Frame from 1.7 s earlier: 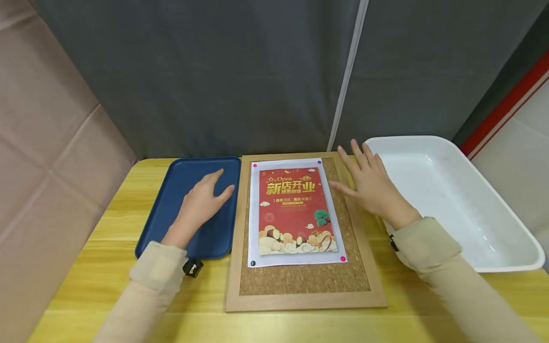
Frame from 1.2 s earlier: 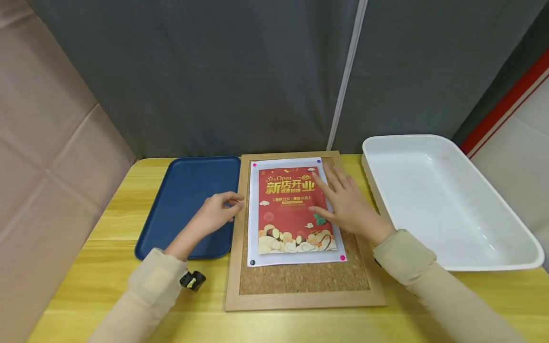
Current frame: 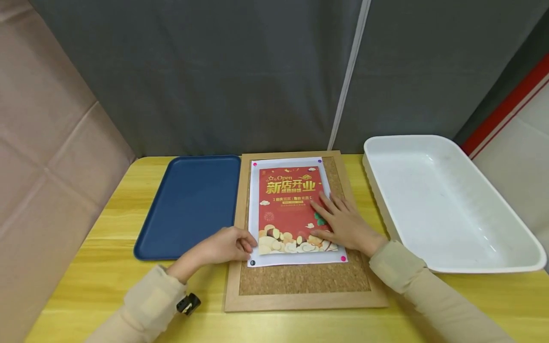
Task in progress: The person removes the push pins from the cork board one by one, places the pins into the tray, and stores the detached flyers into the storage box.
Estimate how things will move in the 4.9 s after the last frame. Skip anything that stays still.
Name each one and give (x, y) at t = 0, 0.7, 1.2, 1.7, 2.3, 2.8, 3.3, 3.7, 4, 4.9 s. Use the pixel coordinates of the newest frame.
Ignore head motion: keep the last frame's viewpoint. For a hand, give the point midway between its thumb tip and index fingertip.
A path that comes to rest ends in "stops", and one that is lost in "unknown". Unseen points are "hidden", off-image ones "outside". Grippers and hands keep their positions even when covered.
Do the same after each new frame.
black push pin: (252, 263) (252, 263) (253, 264) (253, 266) (253, 263) (246, 231) (233, 205) (223, 186) stops
left hand: (252, 255) (252, 265) (253, 271) (252, 272) (253, 269) (246, 237) (233, 208) (222, 187) (219, 183) (217, 185)

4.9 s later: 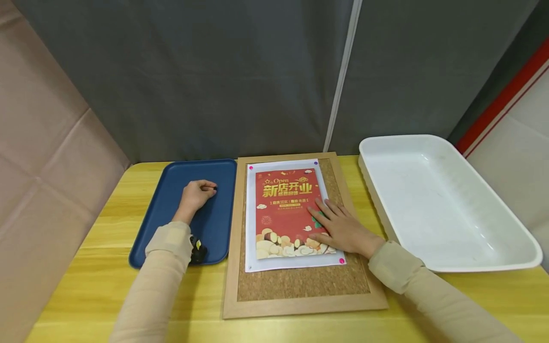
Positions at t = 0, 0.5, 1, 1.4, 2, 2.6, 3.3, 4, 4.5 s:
left hand: (213, 189) (213, 190) (212, 188) (218, 179) (236, 171) (247, 167) (249, 165) stops

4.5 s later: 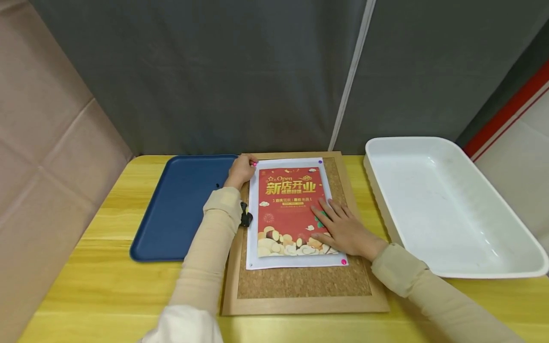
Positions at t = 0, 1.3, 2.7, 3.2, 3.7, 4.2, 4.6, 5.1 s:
pink push pin: (254, 163) (257, 157) (223, 168) (209, 173) (208, 180) (210, 184) stops
left hand: (255, 164) (257, 155) (222, 168) (208, 174) (206, 181) (210, 185) stops

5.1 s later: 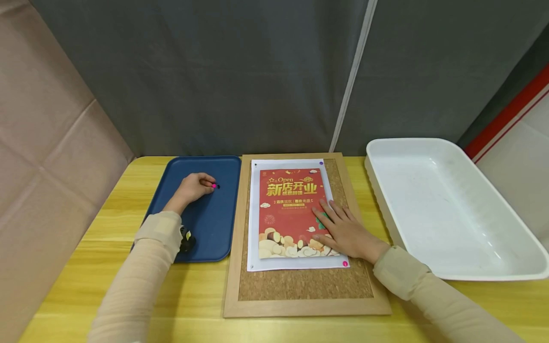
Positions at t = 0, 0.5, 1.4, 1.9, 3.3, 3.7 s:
left hand: (212, 185) (214, 171) (252, 169) (257, 179) unknown

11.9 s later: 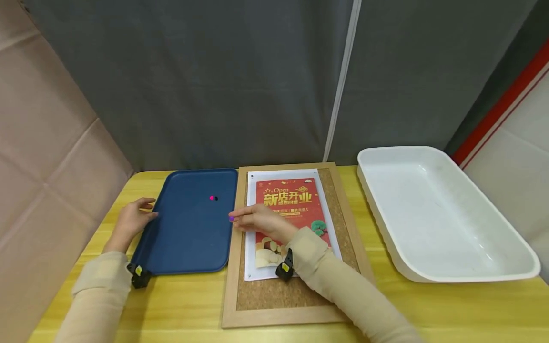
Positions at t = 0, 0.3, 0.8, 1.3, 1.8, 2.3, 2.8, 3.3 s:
purple push pin: (232, 219) (229, 225) (219, 230) (213, 231) (210, 234) (212, 235) (212, 234) hidden
right hand: (230, 220) (227, 226) (217, 232) (210, 234) (207, 236) (209, 235) (209, 234) (208, 229)

